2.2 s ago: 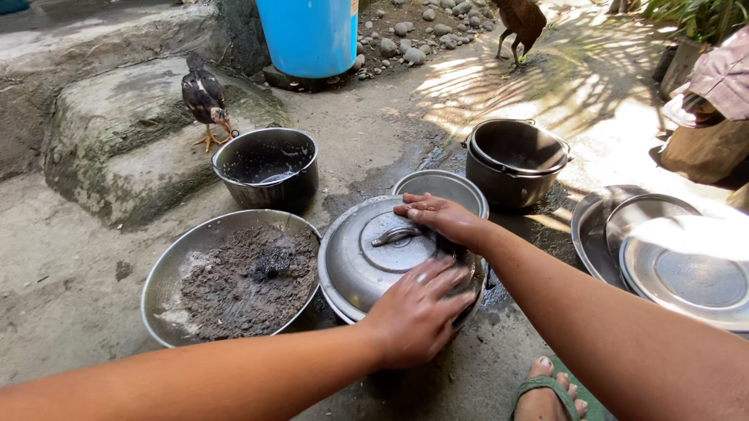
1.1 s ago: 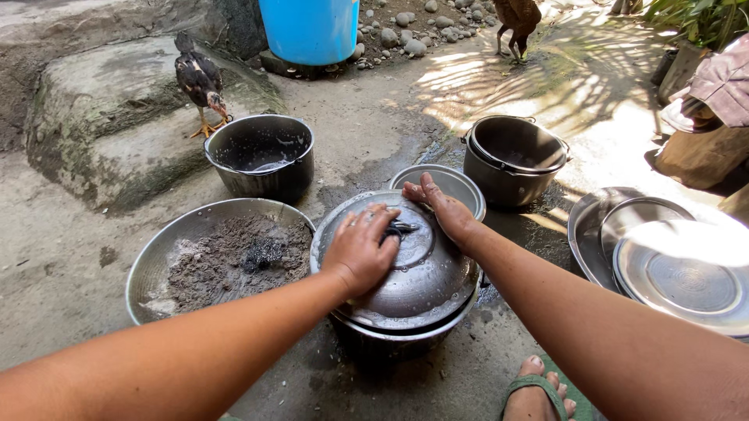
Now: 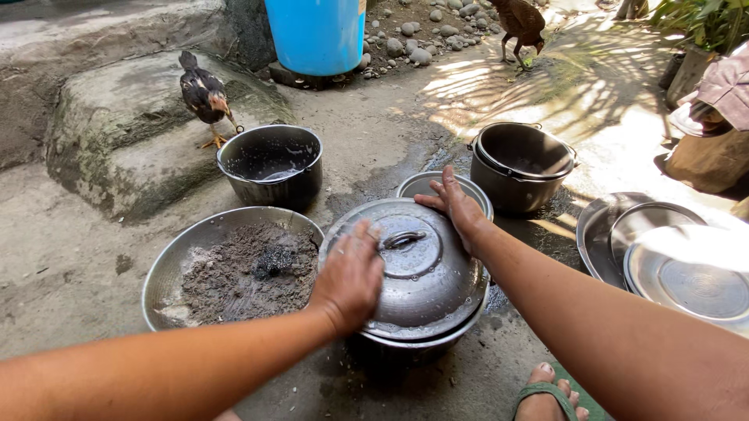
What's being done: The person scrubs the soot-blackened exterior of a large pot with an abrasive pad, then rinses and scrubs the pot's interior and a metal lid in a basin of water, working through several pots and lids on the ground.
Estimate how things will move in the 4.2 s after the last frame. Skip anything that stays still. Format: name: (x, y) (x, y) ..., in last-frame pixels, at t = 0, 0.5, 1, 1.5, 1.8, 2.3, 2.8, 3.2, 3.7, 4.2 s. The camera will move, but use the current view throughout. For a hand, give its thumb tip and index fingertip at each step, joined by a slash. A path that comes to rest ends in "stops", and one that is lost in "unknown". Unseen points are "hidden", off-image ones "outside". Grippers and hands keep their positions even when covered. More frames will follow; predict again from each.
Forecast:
large domed metal pot lid: (405, 265) (393, 263) (401, 269) (404, 269) (404, 269) (404, 269) (385, 267) (394, 255) stops
steel wool scouring ball: (274, 260) (274, 260) (274, 260) (274, 260) (274, 260) (274, 260) (240, 267) (266, 254) (224, 239) (283, 268)
small dark scrubbing pad: hidden hidden hidden (427, 183) (452, 181) hidden hidden hidden hidden hidden
left hand: (379, 258)/(374, 225) (469, 246)/(455, 228) (418, 184)/(416, 185) (425, 138)/(437, 163) (410, 143)/(407, 164) (380, 159)/(385, 164) (283, 258)/(265, 244) (283, 276)/(277, 262) (235, 244)/(230, 235) (289, 277)/(286, 269)
right hand: (448, 168)/(430, 186) (487, 156)/(441, 183) (460, 160)/(430, 180) (436, 164)/(424, 169) (459, 172)/(456, 170) (416, 168)/(410, 166) (329, 215)/(325, 204) (298, 254)/(289, 233) (297, 258)/(280, 234) (296, 259)/(279, 235)

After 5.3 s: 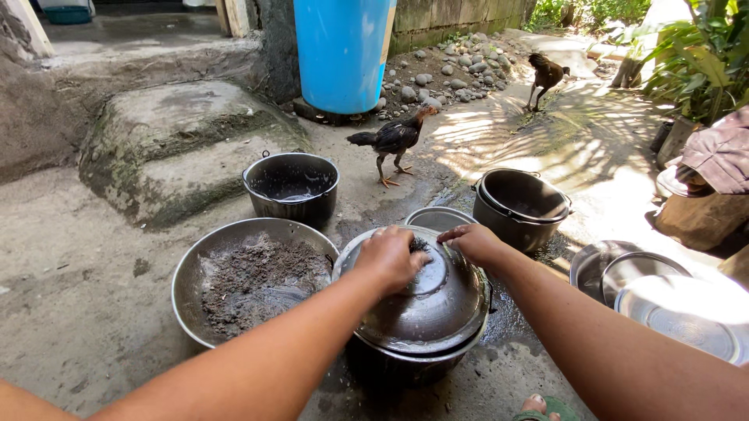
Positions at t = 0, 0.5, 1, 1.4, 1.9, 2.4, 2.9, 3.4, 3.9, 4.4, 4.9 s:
large domed metal pot lid: (412, 287) (415, 268) (456, 251) (435, 260) (432, 261) (426, 258) (425, 257) (426, 258) (430, 258) (430, 263) (422, 267)
steel wool scouring ball: (417, 246) (421, 231) (420, 184) (387, 195) (389, 204) (406, 194) (405, 195) (396, 202) (378, 206) (388, 210) (464, 218)
left hand: (418, 257)/(405, 242) (408, 244)/(407, 224) (432, 185)/(408, 177) (398, 190)/(387, 186) (397, 206)/(388, 198) (412, 198)/(408, 192) (410, 200)/(407, 194) (402, 202)/(396, 194) (384, 208)/(379, 202) (390, 214)/(385, 205) (454, 240)/(464, 215)
right hand: (449, 246)/(439, 242) (471, 230)/(472, 241) (479, 171)/(472, 177) (453, 189)/(452, 194) (452, 187)/(451, 186) (464, 161)/(439, 184) (462, 160)/(439, 183) (458, 161)/(437, 184) (460, 161)/(441, 185) (471, 164)/(447, 189) (484, 175)/(456, 197)

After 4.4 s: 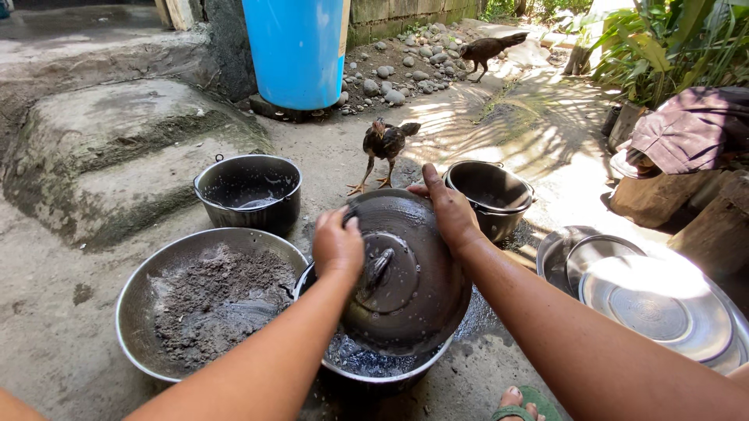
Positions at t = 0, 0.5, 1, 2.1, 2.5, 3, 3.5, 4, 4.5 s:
steel wool scouring ball: (349, 216) (426, 222) (405, 218) (391, 204) (341, 215) (357, 208) (417, 223) (453, 244) (454, 245)
left hand: (353, 220)/(348, 210) (420, 243)/(428, 217) (413, 234)/(411, 211) (395, 212)/(394, 198) (342, 213)/(340, 206) (355, 214)/(354, 206) (418, 235)/(427, 216) (448, 255)/(459, 234) (451, 273)/(467, 247)
right hand: (431, 164)/(410, 190) (446, 174)/(420, 197) (444, 175)/(421, 199) (434, 174)/(420, 196) (432, 175)/(418, 195) (450, 170)/(417, 194) (497, 176)/(426, 202) (506, 182)/(427, 206) (495, 175)/(424, 203)

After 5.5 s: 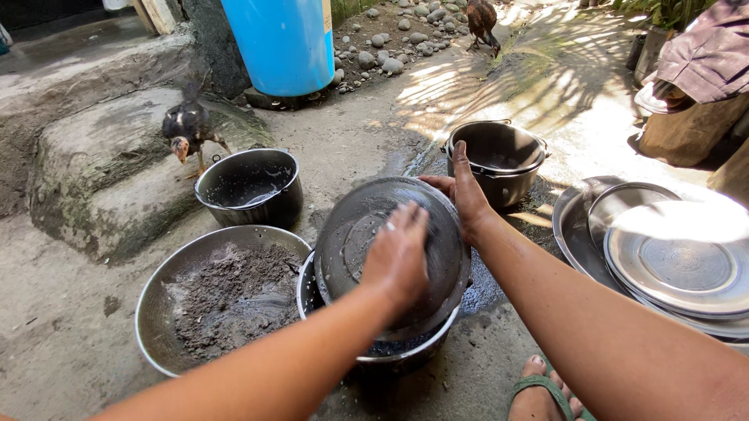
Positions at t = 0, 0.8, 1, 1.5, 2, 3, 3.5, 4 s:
steel wool scouring ball: (413, 223) (404, 204) (363, 195) (376, 190) (378, 192) (366, 200) (329, 218) (362, 193)
left hand: (404, 243)/(419, 206) (403, 224)/(413, 198) (357, 198)/(357, 193) (374, 187)/(372, 179) (373, 199)/(372, 184) (375, 205)/(368, 192) (331, 216)/(325, 205) (368, 193)/(364, 178)
right hand: (466, 146)/(415, 183) (476, 143)/(419, 181) (475, 145)/(417, 183) (464, 148)/(420, 183) (459, 150)/(418, 184) (453, 149)/(419, 182) stops

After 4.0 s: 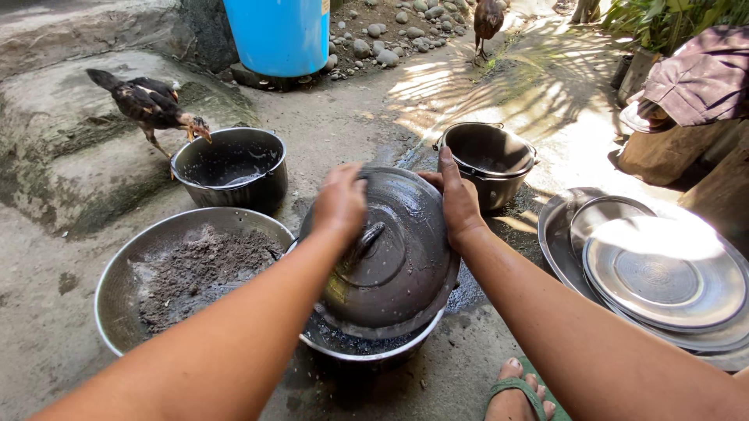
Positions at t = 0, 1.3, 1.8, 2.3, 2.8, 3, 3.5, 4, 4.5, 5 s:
steel wool scouring ball: (355, 182) (322, 199) (343, 192) (406, 189) (406, 203) (367, 190) (400, 198) (342, 202) (344, 193) (409, 219)
left hand: (361, 183)/(358, 168) (331, 200)/(320, 188) (354, 195)/(343, 177) (406, 202)/(404, 174) (402, 214)/(395, 185) (376, 206)/(370, 177) (403, 222)/(398, 188) (356, 201)/(339, 178) (346, 199)/(334, 181) (407, 246)/(417, 207)
right hand: (450, 148)/(416, 176) (420, 180)/(410, 176) (424, 160)/(407, 176) (420, 167)/(410, 177) (423, 170)/(413, 178) (425, 169)/(416, 179) (418, 165)/(411, 179) (431, 155)/(415, 177) (437, 148)/(415, 179) (439, 148)/(417, 178)

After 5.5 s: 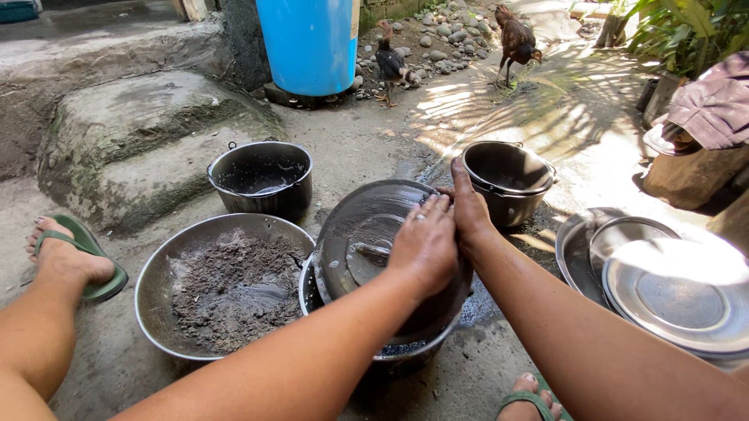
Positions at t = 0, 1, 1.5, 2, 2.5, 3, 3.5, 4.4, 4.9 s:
steel wool scouring ball: (438, 214) (354, 201) (415, 193) (417, 197) (365, 197) (327, 212) (368, 166) (412, 189) (342, 215)
left hand: (443, 228)/(448, 201) (357, 205)/(349, 189) (421, 199)/(417, 174) (422, 204)/(412, 181) (370, 201)/(367, 194) (330, 212)/(323, 204) (366, 180)/(365, 159) (434, 210)/(423, 182) (362, 215)/(332, 202)
right hand: (458, 160)/(432, 190) (457, 161)/(434, 190) (457, 159)/(431, 188) (448, 161)/(432, 188) (448, 162)/(431, 191) (447, 163)/(426, 188) (405, 178)/(400, 178) (429, 157)/(419, 180) (432, 149)/(423, 180)

